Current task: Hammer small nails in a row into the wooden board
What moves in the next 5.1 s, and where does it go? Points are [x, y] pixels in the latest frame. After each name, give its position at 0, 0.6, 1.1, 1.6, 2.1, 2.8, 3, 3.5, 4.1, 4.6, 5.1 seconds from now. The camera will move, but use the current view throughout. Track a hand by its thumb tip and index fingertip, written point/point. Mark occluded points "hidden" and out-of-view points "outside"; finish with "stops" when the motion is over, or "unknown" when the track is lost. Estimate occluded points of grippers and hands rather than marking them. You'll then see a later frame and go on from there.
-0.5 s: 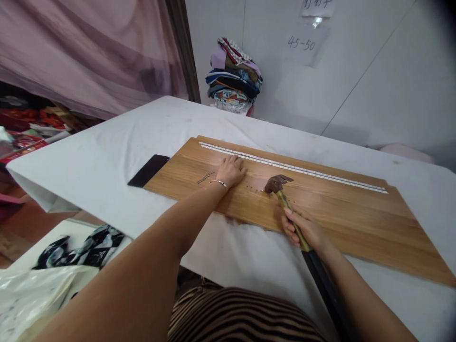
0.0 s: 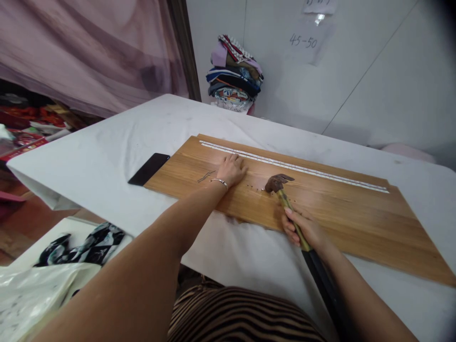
right hand: [284, 207]/[288, 223] [282, 208]/[287, 221] [283, 208]/[286, 220] [281, 209]/[285, 218] [282, 208]/[285, 218] [282, 208]/[286, 221] [281, 209]/[281, 215] [283, 209]/[284, 216] [281, 209]/[284, 217] [283, 208]/[281, 211] [283, 208]/[284, 216]

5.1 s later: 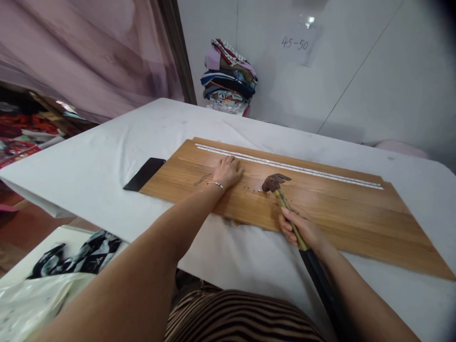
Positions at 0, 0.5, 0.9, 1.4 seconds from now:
right hand: [280, 208]/[281, 216] [277, 209]/[274, 211] stops

